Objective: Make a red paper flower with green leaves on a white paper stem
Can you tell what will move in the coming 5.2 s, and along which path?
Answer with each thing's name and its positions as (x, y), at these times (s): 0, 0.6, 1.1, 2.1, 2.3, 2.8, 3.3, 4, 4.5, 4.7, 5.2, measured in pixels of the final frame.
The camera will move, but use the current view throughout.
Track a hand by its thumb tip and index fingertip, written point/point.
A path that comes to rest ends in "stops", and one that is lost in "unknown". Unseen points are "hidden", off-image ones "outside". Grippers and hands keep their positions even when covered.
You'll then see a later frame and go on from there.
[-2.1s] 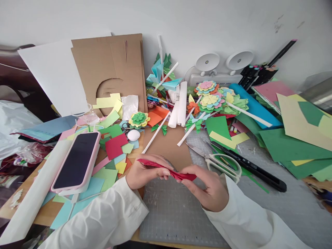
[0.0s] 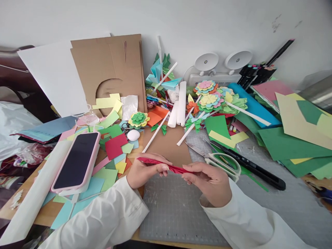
red pleated paper: (167, 167) (167, 166) (172, 173) (177, 172) (175, 178) (175, 185) (172, 170) (171, 165) (176, 169) (178, 174) (180, 178)
left hand: (169, 167)/(172, 165) (169, 165)/(172, 166) (179, 177)/(179, 175) (175, 169)/(176, 176) (176, 173)/(174, 182) (177, 179)/(175, 190) (171, 166)/(168, 175) (171, 163)/(170, 173) (166, 157)/(168, 176) (159, 149)/(150, 162) unknown
right hand: (184, 175)/(183, 170) (187, 170)/(185, 172) (178, 176)/(180, 177) (184, 174)/(178, 176) (181, 180)/(178, 182) (179, 191)/(177, 191) (181, 174)/(181, 169) (176, 158)/(173, 164) (182, 155)/(180, 168) (184, 154)/(183, 170) (186, 154)/(184, 169)

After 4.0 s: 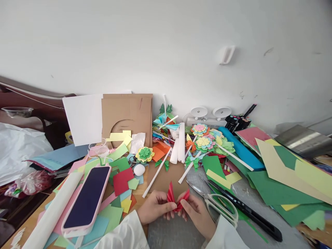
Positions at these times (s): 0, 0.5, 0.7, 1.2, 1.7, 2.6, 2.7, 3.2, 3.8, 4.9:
red pleated paper: (177, 206) (181, 210) (184, 217) (185, 221) (185, 220) (184, 222) (183, 221) (183, 222) stops
smartphone in pink case: (88, 198) (88, 198) (88, 198) (88, 198) (88, 198) (88, 198) (88, 198) (97, 195) (94, 195) (91, 200)
left hand: (177, 204)/(176, 215) (173, 198)/(174, 218) (168, 190)/(159, 201) unknown
right hand: (181, 199)/(178, 204) (186, 196)/(184, 209) (188, 195)/(188, 212) (189, 196)/(188, 211) (189, 195)/(188, 210) (187, 198)/(189, 213) (187, 198)/(188, 213) (187, 199)/(189, 214) stops

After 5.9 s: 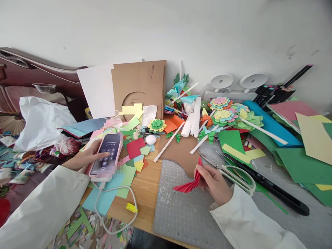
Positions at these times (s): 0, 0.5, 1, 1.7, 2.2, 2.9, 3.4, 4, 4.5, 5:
red pleated paper: (192, 185) (192, 187) (193, 181) (189, 171) (194, 171) stops
left hand: (110, 151)/(108, 141) (114, 147)/(110, 141) (109, 152)/(109, 136) (187, 163)/(185, 176) (126, 170)/(133, 156) (100, 161)/(101, 148) unknown
right hand: (197, 165)/(197, 179) (196, 166)/(198, 180) (200, 165)/(199, 176) (192, 176)/(191, 171) (193, 169)/(194, 172) stops

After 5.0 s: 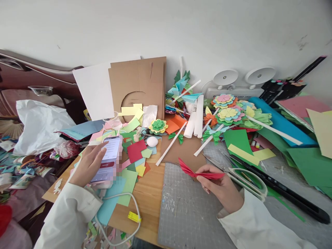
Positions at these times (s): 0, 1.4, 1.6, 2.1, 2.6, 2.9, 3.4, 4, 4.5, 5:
left hand: (103, 149)/(107, 142) (112, 154)/(104, 138) (107, 153)/(99, 141) (109, 150)/(99, 146) (111, 151)/(106, 148) (124, 170)/(129, 159) (200, 166)/(198, 179) (94, 141)/(106, 137) (102, 140)/(112, 137) (90, 146)/(104, 141)

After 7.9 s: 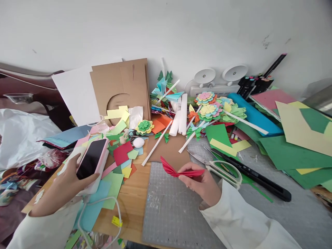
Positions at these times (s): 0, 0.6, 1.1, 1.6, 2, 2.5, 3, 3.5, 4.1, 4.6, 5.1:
red pleated paper: (179, 174) (180, 175) (176, 177) (175, 172) (157, 152) (148, 146) (145, 136) (146, 146) (143, 135) (170, 161) (173, 165)
green folded paper leaves: (162, 136) (162, 136) (162, 136) (162, 136) (162, 136) (162, 136) (167, 143) (174, 152) (180, 175) (179, 177) (174, 173)
white paper stem: (157, 142) (157, 142) (157, 142) (157, 142) (157, 142) (164, 134) (160, 133) (163, 151) (171, 160) stops
right hand: (180, 176)/(180, 176) (181, 176)/(180, 175) (177, 181)/(176, 182) (175, 177)/(175, 173) (170, 141)/(168, 140) (171, 142)/(171, 144) (165, 138)/(167, 134) (187, 152)/(187, 158) (185, 172)/(181, 170) (182, 183)/(189, 179) (182, 177)/(180, 172)

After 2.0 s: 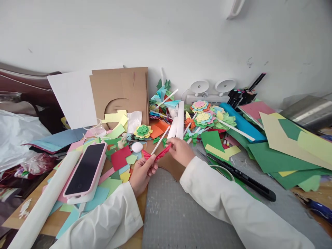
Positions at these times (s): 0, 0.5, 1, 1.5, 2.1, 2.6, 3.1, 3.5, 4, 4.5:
red pleated paper: (157, 156) (148, 151) (145, 141) (147, 150) (144, 139) (170, 165) (173, 169) stops
green folded paper leaves: (160, 141) (160, 141) (166, 148) (173, 156) (179, 179) (181, 180) (175, 176) (173, 179) (173, 177) (170, 177)
white paper stem: (160, 140) (162, 139) (159, 138) (164, 155) (174, 164) stops
left hand: (155, 155)/(156, 164) (147, 150)/(150, 153) (139, 146)/(144, 147) (145, 150)/(151, 151) (141, 144)/(148, 145) (167, 163)/(171, 168) (168, 168)/(176, 172) (168, 170)/(176, 175) (173, 177)/(175, 179) (170, 173)/(171, 178)
right hand: (169, 146)/(167, 145) (169, 147)/(170, 148) (163, 143)/(165, 139) (186, 157)/(185, 162) (183, 176)/(179, 175) (183, 187)/(189, 182) (182, 181)/(181, 176) (183, 180)/(181, 176) (182, 181)/(181, 173) (189, 171)/(193, 160)

